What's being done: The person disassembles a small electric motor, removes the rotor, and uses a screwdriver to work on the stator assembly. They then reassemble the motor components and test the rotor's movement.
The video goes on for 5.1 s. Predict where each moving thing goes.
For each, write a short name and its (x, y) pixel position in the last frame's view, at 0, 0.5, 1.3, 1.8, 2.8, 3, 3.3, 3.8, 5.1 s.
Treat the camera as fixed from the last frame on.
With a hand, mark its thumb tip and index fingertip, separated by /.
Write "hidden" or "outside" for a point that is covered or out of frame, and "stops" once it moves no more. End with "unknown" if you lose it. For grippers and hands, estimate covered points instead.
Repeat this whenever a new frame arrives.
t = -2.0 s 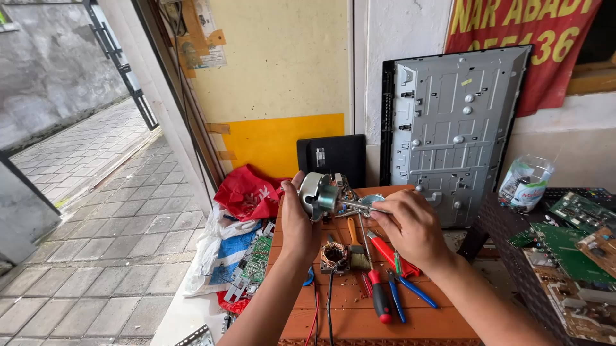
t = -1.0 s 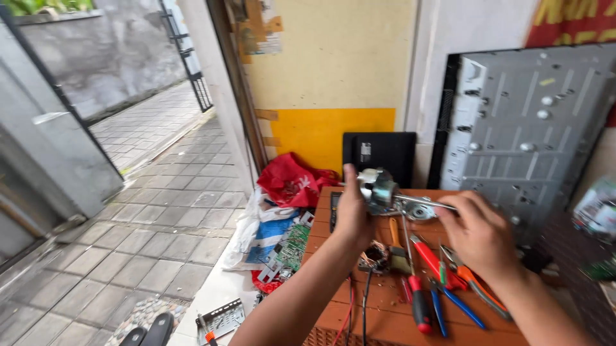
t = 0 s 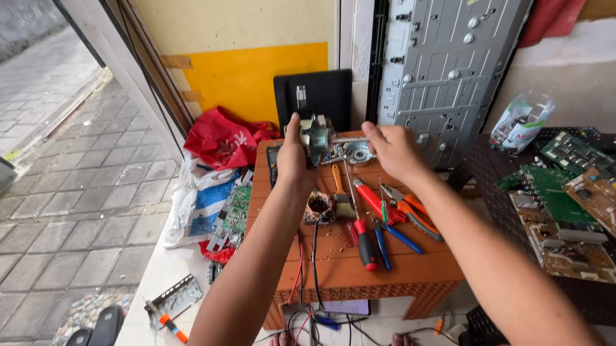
motor rotor with shaft and metal housing: (319, 139) (301, 128) (315, 143) (315, 181) (325, 182) (325, 183) (326, 190) (318, 197) (320, 202)
left hand: (297, 109)/(307, 123) (278, 101)/(292, 111) (290, 116)/(295, 113) (294, 168)/(292, 159) (306, 174)/(315, 186) (303, 174)/(316, 174) (303, 174)/(316, 171) (286, 178)/(332, 172) (295, 176)/(318, 178)
right hand: (367, 125)/(370, 154) (445, 102)/(488, 92) (370, 146)/(361, 142) (361, 168)/(377, 189) (371, 174)/(373, 177) (367, 168)/(381, 189) (366, 176)/(369, 182) (369, 174)/(356, 174) (357, 180)/(367, 181)

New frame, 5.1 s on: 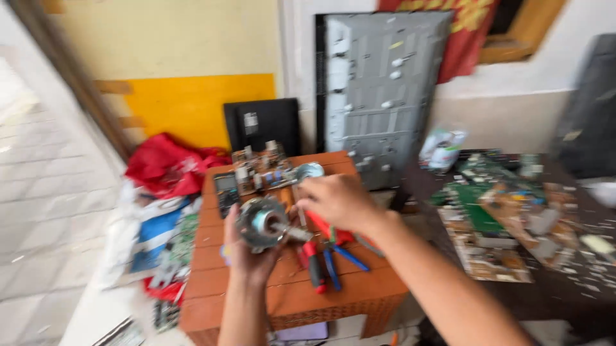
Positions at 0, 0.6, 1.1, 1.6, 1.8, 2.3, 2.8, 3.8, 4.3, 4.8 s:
motor rotor with shaft and metal housing: (265, 223) (252, 213) (248, 215) (234, 217) (228, 219) (236, 231) (207, 229) (302, 171) (308, 175) (300, 176)
round metal motor end cover: (309, 173) (309, 173) (309, 173) (309, 173) (309, 173) (309, 173) (312, 178) (374, 163) (365, 168) (365, 152)
left hand: (239, 199)/(262, 199) (225, 202)/(248, 202) (220, 202)/(233, 202) (201, 204)/(222, 206) (190, 209)/(215, 208) (204, 209)/(224, 209) (170, 224)/(192, 222) (315, 151)/(309, 164) (328, 157)/(309, 160) (309, 148)/(289, 149)
right hand: (298, 200)/(308, 200) (282, 203)/(278, 196) (284, 200)/(294, 210) (272, 205)/(283, 207) (274, 190)/(295, 212) (283, 203)/(296, 211) (322, 169)/(332, 180) (388, 172)/(388, 185) (380, 172)/(380, 177) (380, 155)/(384, 162)

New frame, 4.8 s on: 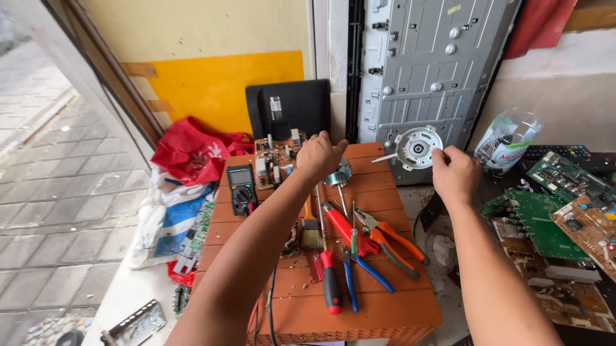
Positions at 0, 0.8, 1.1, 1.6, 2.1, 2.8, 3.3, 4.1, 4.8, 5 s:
round metal motor end cover: (418, 148) (285, 243) (305, 278) (322, 315) (316, 314) (320, 311) (316, 295) (318, 297) stops
small green-handled screwdriver: (354, 235) (354, 235) (354, 235) (369, 231) (380, 224) (356, 272) (344, 266) (343, 291) (342, 295) (342, 297)
left hand: (349, 143)/(326, 142) (272, 229)/(285, 234) (314, 282)/(295, 257) outside/(319, 279) (320, 345)/(305, 278) (325, 341)/(306, 289) (322, 320)/(300, 272) (325, 320)/(302, 276) (328, 325)/(311, 275) (324, 327)/(311, 274)
right hand: (438, 152)/(441, 161) (331, 256)/(339, 244) (341, 304)/(338, 291) (363, 248)/(361, 237) (384, 236)/(383, 214) (365, 272)/(360, 271) (345, 262)/(348, 264) (349, 288)/(345, 292) stops

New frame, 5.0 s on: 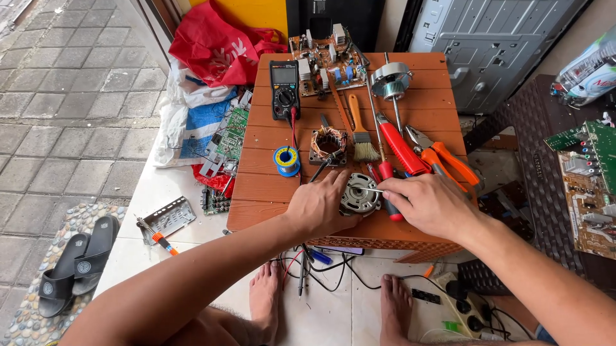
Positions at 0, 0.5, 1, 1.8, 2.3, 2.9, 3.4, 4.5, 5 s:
small green-handled screwdriver: (384, 191) (383, 191) (381, 196) (375, 186) (389, 185) (409, 183) (384, 196) (372, 201) (372, 201)
left hand: (360, 217)/(349, 172) (355, 218)/(348, 172) (356, 218)/(349, 174) (353, 216)/(347, 174) (354, 218)/(345, 178) (357, 222)/(345, 174) (370, 216)/(348, 174) (379, 221)/(353, 177) (381, 219)/(354, 175)
right hand: (388, 190)/(381, 193) (389, 192)/(378, 196) (386, 199)/(376, 197) (371, 188)/(367, 185) (350, 170)/(355, 172) (413, 182)/(404, 177) (397, 191)/(379, 190) (392, 210)/(379, 202) (389, 213)/(377, 204)

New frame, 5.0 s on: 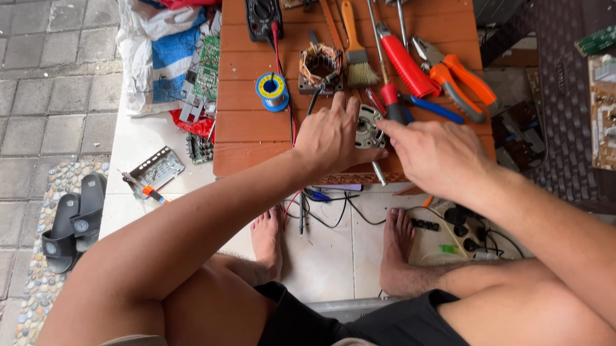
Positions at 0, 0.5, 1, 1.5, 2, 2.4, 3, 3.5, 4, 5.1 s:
round metal motor end cover: (367, 129) (362, 129) (362, 127) (362, 126) (361, 125) (363, 125) (360, 143) (340, 134) (340, 141) (350, 144)
small green-handled screwdriver: (377, 126) (377, 127) (374, 127) (369, 128) (387, 117) (405, 106) hidden hidden (378, 140) (365, 147)
left hand: (384, 150)/(352, 103) (382, 156)/(347, 101) (378, 155)/(346, 103) (375, 157)/(347, 106) (375, 158)/(347, 106) (378, 156)/(345, 100) (363, 167)/(348, 118) (362, 149)/(320, 115) (350, 167)/(323, 121) (356, 175)/(335, 127)
right hand: (395, 142)/(380, 133) (391, 139)/(380, 131) (390, 139)/(377, 132) (387, 150)/(370, 134) (355, 86)/(350, 100) (412, 106)/(405, 113) (419, 123)/(411, 135) (426, 123)/(418, 132) (378, 143)/(366, 137) (382, 165)/(372, 157)

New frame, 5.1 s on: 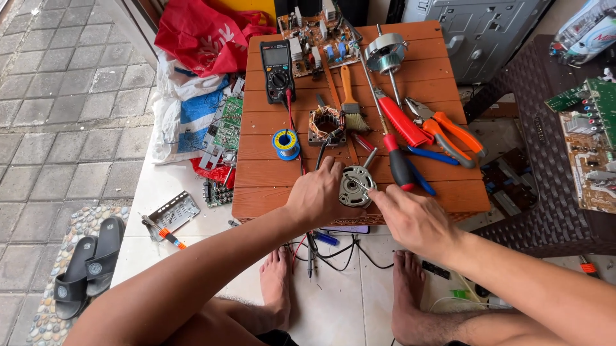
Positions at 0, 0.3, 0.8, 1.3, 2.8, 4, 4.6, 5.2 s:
round metal motor end cover: (355, 186) (354, 187) (355, 187) (351, 184) (360, 193) (365, 182) stops
small green-handled screwdriver: (369, 189) (367, 189) (367, 187) hidden (412, 150) (390, 176) (378, 177) hidden
left hand: (362, 215)/(341, 172) (362, 216)/(340, 173) (362, 215)/(339, 172) (361, 212)/(338, 170) (355, 215)/(365, 163) (367, 209)/(354, 160) (375, 208)/(351, 161) (369, 209)/(351, 164)
right hand: (384, 205)/(375, 198) (380, 204)/(374, 198) (379, 199)/(372, 195) (368, 191)/(362, 192) (414, 156)/(401, 148) (399, 178)/(383, 173) (392, 186)/(379, 179) (378, 175)/(369, 177)

